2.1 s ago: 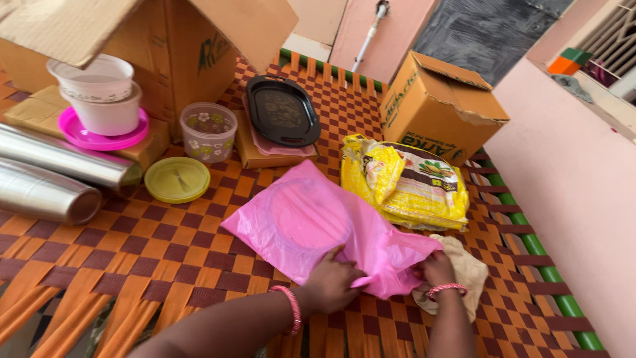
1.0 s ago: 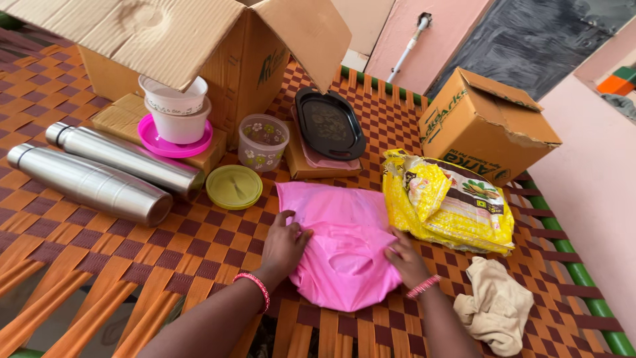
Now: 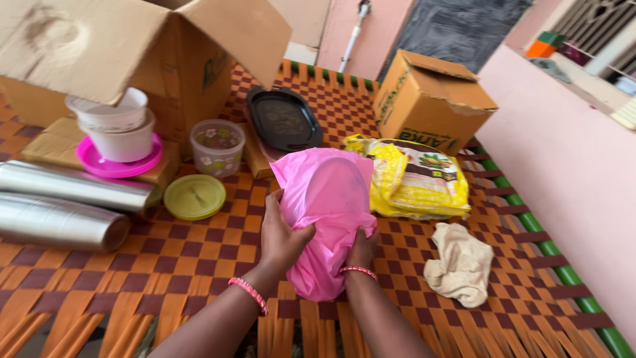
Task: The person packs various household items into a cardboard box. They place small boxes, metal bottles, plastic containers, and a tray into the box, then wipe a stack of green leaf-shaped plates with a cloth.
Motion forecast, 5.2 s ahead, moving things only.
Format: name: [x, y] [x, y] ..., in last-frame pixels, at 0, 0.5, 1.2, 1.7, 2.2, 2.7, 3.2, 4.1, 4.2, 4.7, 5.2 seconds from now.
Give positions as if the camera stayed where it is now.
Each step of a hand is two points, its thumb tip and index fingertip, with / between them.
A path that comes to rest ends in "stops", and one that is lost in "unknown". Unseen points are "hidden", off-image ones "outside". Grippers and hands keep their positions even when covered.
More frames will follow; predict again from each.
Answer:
pink plastic bag with plates: [324, 214] [420, 235] [551, 306] [556, 313] [503, 275] [494, 252] [494, 252] [494, 252] [494, 252] hidden hidden
beige cloth: [459, 264] [459, 264] [459, 264] [459, 264] [448, 276] [325, 211] [307, 220] [295, 199] [308, 183] stops
left hand: [312, 225]/[282, 192] [403, 278]/[421, 241] [494, 307]/[522, 315] [507, 296]/[543, 291] [435, 298]/[436, 284] [316, 233]/[314, 208] [230, 248]/[222, 221] [204, 232]/[202, 215] [200, 229]/[201, 216] [208, 226]/[200, 222] [164, 193]/[155, 187]
right hand: [362, 225]/[376, 221] [465, 231]/[437, 210] [600, 288]/[565, 265] outside [577, 301]/[598, 298] [403, 283]/[402, 248] [395, 262]/[412, 242] [279, 189]/[275, 183] [244, 168]/[239, 162] [145, 184]/[145, 177] [127, 130]/[123, 123]

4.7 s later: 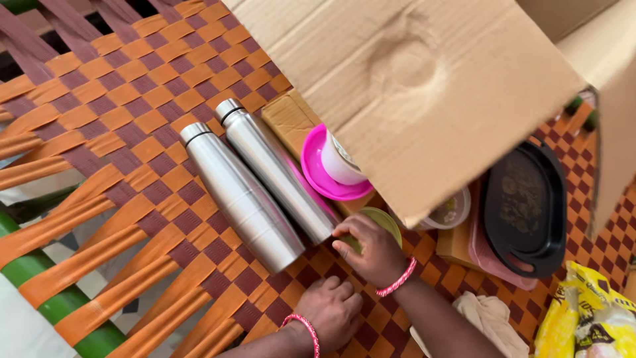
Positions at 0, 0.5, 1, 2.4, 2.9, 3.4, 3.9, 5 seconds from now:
colourful printed box: hidden outside outside outside [480, 22] [480, 20] [486, 20] outside
small brown cardboard box: hidden [518, 40] [518, 40] [518, 40] [493, 63] [497, 67] [502, 65] outside
left hand: [355, 319]/[351, 308] [348, 280]/[345, 270] [356, 148]/[351, 139] outside outside outside outside [377, 1]/outside
right hand: [336, 244]/[339, 233] [364, 187]/[366, 173] [396, 163]/[397, 149] [504, 68]/[491, 78] [472, 110]/[451, 108] [473, 108]/[455, 113] [477, 107]/[458, 109] [513, 44]/[477, 60]

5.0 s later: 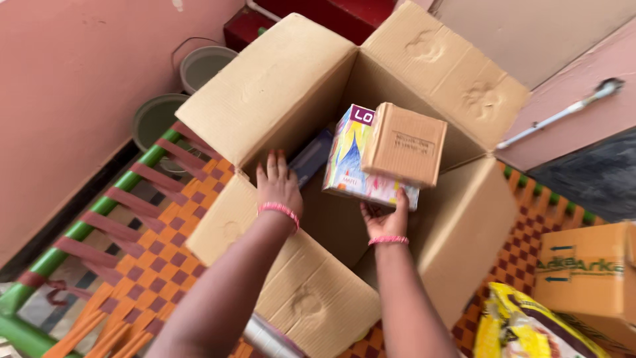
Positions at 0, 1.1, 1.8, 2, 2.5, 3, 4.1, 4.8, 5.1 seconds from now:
large open cardboard box: [358, 184] [358, 184] [358, 184] [358, 184] [358, 184] [358, 184] [362, 201] [361, 195] [359, 184]
colourful printed box: [363, 159] [397, 156] [231, 328] outside [158, 298] [164, 264] [163, 270] stops
small brown cardboard box: [404, 145] [446, 150] outside outside [164, 303] [154, 272] [121, 274] stops
long blue bottle carton: [310, 159] [330, 119] [85, 326] [77, 327] [77, 327] [67, 309] [80, 310] stops
white plastic tub: hidden hidden hidden hidden hidden hidden [308, 339] [315, 321] [368, 336]
white plastic tub: hidden hidden hidden hidden hidden hidden [293, 357] [292, 328] [335, 332]
round pink plastic lid: [296, 341] [296, 341] [296, 341] [296, 341] [296, 341] [296, 341] [296, 341] outside outside
left hand: [291, 190]/[287, 169] [334, 146]/[309, 108] [122, 351]/[61, 350] outside/[48, 350] [79, 329]/[79, 307] [125, 349]/[84, 323] [285, 238]/[292, 215] [275, 250]/[283, 201] [290, 247]/[289, 203]
right hand: [399, 191]/[383, 189] [439, 191]/[422, 183] outside/[316, 326] outside [214, 298]/[217, 290] [196, 285]/[217, 276] [331, 302]/[325, 291] [330, 335]/[329, 322] [376, 337]/[379, 322]

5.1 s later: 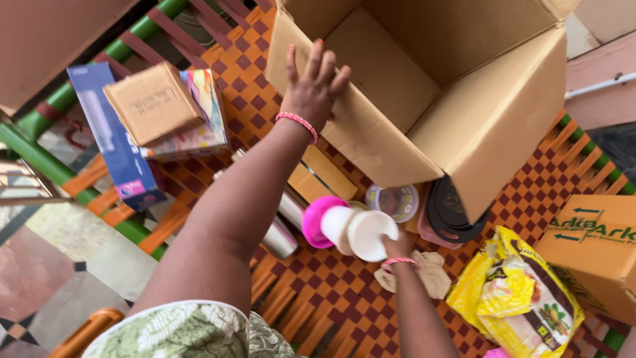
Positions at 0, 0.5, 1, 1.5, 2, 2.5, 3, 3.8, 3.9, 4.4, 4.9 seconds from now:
large open cardboard box: [417, 75] [413, 72] [405, 61] [414, 38] [424, 23] [426, 13] [425, 34] [414, 66] [414, 63] [400, 59] [400, 59]
white plastic tub: [342, 226] [346, 267] stops
round pink plastic lid: [321, 221] [303, 255] stops
flat tan cardboard box: [320, 177] [320, 177] [314, 179] [369, 190] [391, 46] [339, 70] [346, 58] stops
tapered steel bottle: [272, 234] [272, 234] [272, 234] [272, 234] [272, 234] [272, 234] [272, 234] [272, 234] [279, 182] [276, 196] [257, 150]
left hand: [334, 116]/[348, 64] [337, 122]/[358, 84] [336, 119]/[356, 86] [337, 119]/[355, 87] [329, 115]/[343, 100] [330, 115]/[342, 105] [333, 111]/[346, 100] [340, 123]/[357, 81] [339, 123]/[359, 76] [217, 105]/[182, 83] [226, 112]/[223, 21]
right hand: [382, 234]/[387, 224] [315, 209]/[320, 180] [310, 206]/[313, 161] [396, 252]/[385, 193] [390, 97]/[393, 53] [344, 126]/[343, 88] [370, 84]/[365, 63] [303, 204]/[302, 175] [299, 204]/[299, 172] [300, 241]/[305, 194] [270, 230]/[280, 166]

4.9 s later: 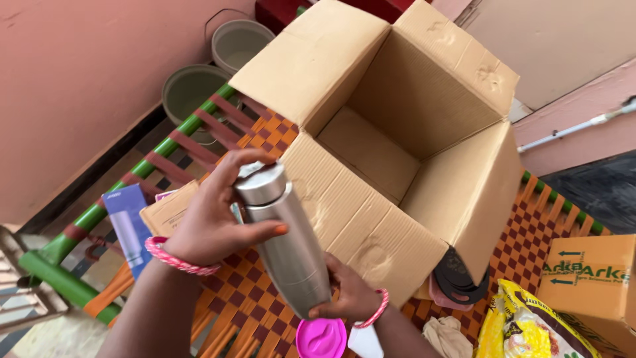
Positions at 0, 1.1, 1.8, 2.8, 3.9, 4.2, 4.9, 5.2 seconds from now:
large open cardboard box: [397, 154] [399, 144] [396, 145] [406, 138] [410, 140] [410, 142] [397, 154] [395, 138]
tapered steel bottle: [286, 244] [422, 93] [341, 111] stops
straight steel bottle: hidden hidden hidden hidden hidden [289, 256] [450, 82] [394, 112]
left hand: [282, 231]/[269, 161] [310, 120]/[318, 79] [311, 112]/[318, 74] [313, 110]/[315, 73] [315, 114]/[319, 75] stops
right hand: [313, 319]/[307, 253] [423, 93]/[451, 71] [337, 122]/[354, 95] [308, 251]/[291, 232] [264, 246]/[262, 221] [276, 285]/[272, 247] [472, 102]/[538, 44] [397, 120]/[426, 86]

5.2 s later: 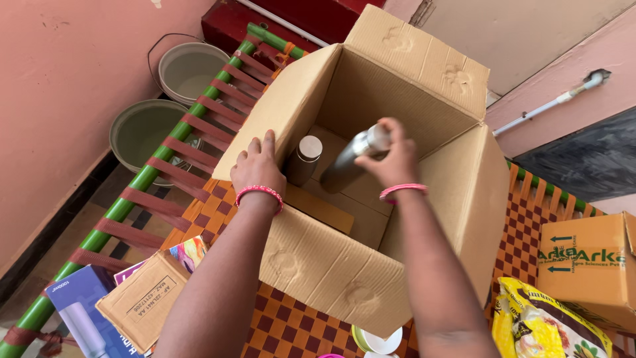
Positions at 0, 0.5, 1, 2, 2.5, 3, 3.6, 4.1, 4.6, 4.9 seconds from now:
large open cardboard box: [363, 174] [372, 170] [374, 176] [373, 179] [380, 185] [377, 224] [355, 256] [386, 238] [371, 243] [371, 241]
straight steel bottle: [355, 159] [331, 169] [331, 172] [329, 186] stops
black oval tray stacked on a pink tray: [467, 304] [467, 304] [467, 304] [467, 304] [467, 304] [467, 304] [467, 304] [463, 276] [469, 274] [467, 271]
left hand: [271, 176]/[268, 132] [270, 170]/[269, 129] [272, 174]/[269, 132] [268, 173]/[269, 133] [274, 154]/[270, 138] [442, 278]/[429, 251] [416, 304]/[412, 275] [432, 289]/[420, 269] [424, 293]/[415, 273] [421, 292]/[414, 273]
right hand: [360, 164]/[384, 123] [329, 181]/[342, 149] [330, 180]/[342, 149] [387, 295]/[387, 245] [391, 282]/[397, 255] [400, 288]/[399, 259] [490, 354]/[490, 332] [425, 343]/[416, 321] [464, 346]/[480, 321] [437, 320]/[428, 321]

